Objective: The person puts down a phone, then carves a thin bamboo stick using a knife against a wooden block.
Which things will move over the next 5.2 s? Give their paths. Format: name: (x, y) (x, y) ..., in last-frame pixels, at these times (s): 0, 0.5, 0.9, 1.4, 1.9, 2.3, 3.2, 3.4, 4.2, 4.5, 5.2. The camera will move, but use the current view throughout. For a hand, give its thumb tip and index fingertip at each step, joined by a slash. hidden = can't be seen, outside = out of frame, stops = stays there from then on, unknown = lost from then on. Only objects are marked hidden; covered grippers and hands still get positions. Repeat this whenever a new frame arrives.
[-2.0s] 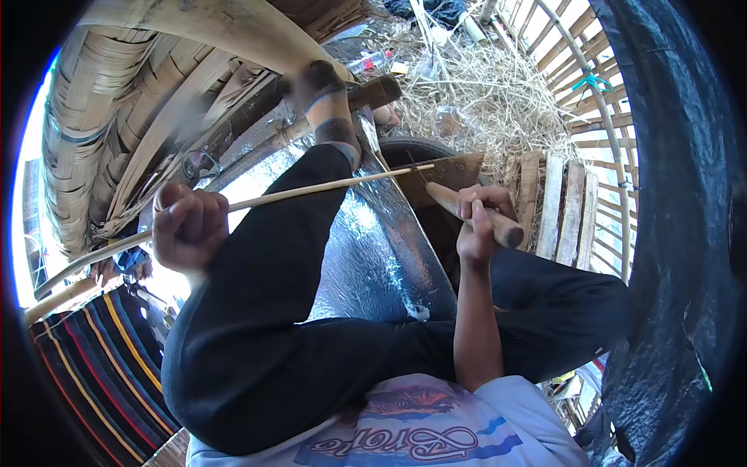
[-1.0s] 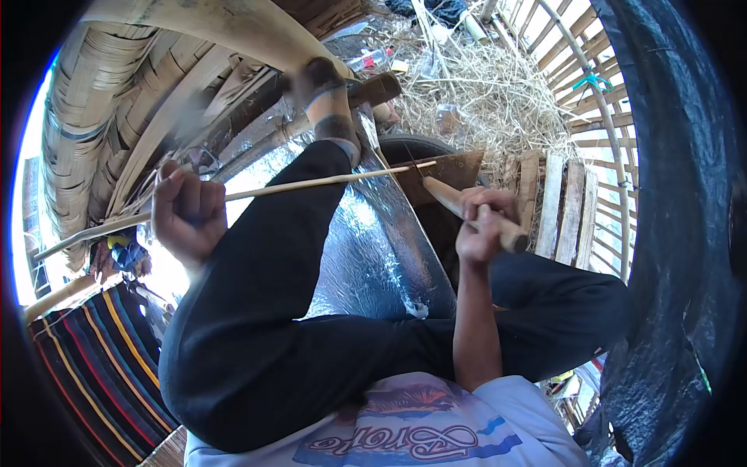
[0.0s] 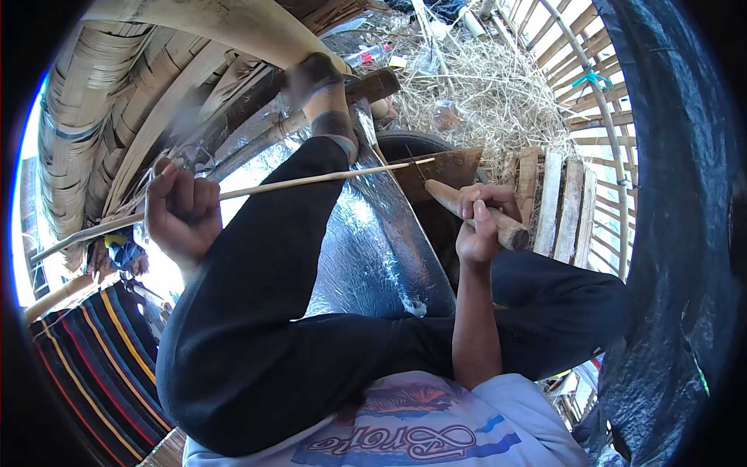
wooden-handled knife: (459, 203) (470, 211) (479, 223) (488, 224) (472, 229) (461, 221) (466, 226) (467, 219) (461, 221) (465, 218) (467, 212)
left hand: (171, 165)/(166, 188) (168, 150)/(179, 188) (144, 134)/(163, 166) (140, 155)/(174, 194) (156, 156)/(175, 205) stops
right hand: (481, 205)/(481, 196) (518, 220)/(515, 207) (522, 205)/(520, 200) (545, 204)/(542, 194) (538, 240)/(523, 224) (491, 221)/(488, 214) (492, 229)/(489, 222) (480, 214)/(480, 210) (493, 224)/(488, 219) (491, 217)/(485, 212) (477, 212)/(475, 208)

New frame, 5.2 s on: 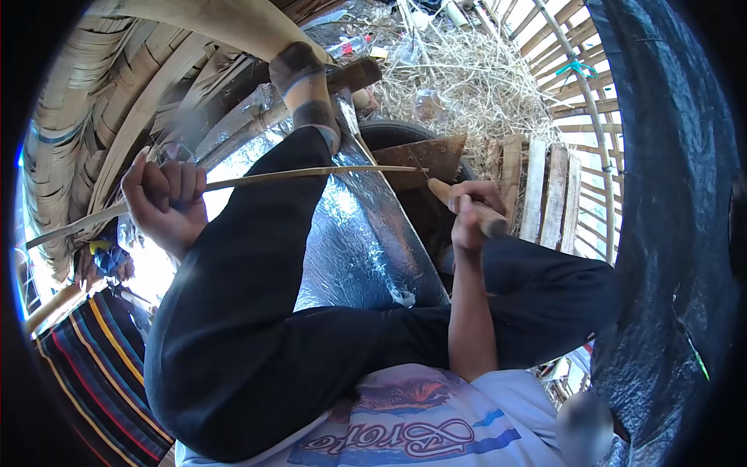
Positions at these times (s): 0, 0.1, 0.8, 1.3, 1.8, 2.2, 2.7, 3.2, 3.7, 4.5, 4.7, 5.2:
wooden-handled knife: (454, 198) (456, 196) (465, 200) (466, 199) (457, 198) (469, 197) (469, 214) (426, 252) (435, 244) (431, 237) (440, 219) (461, 199)
right hand: (464, 197)/(462, 194) (466, 192)/(463, 189) (480, 198)/(477, 193) (484, 202)/(480, 194) (470, 205)/(467, 196) (499, 210)/(491, 196) (541, 234)/(529, 211) (503, 349)/(493, 307) (437, 335)/(449, 287) (488, 317)/(486, 280) (413, 215)/(429, 213) (483, 205)/(477, 202)

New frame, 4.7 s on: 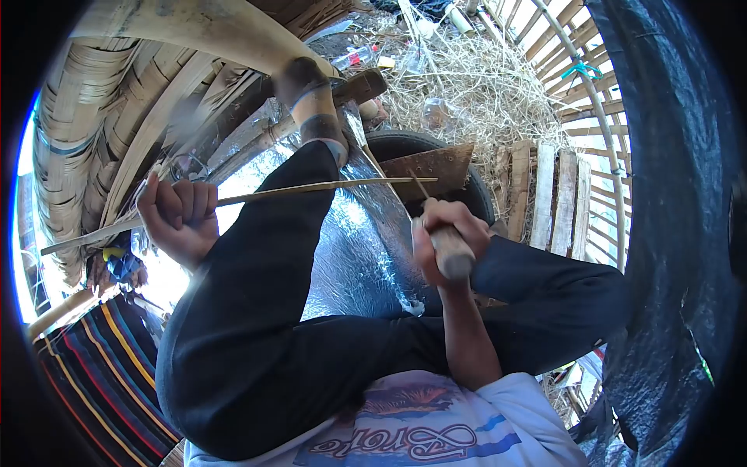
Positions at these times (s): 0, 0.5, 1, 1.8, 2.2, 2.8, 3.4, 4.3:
wooden-handled knife: (441, 231) (463, 211) (469, 202) (469, 207) (467, 203) (479, 198) (442, 254) (441, 231)
right hand: (414, 228)/(430, 226) (483, 216)/(479, 214) (475, 193)/(476, 193) (486, 209)/(485, 203) (472, 203)/(474, 200) (498, 177)/(500, 181) (485, 304)/(486, 284) (418, 228)/(427, 224)

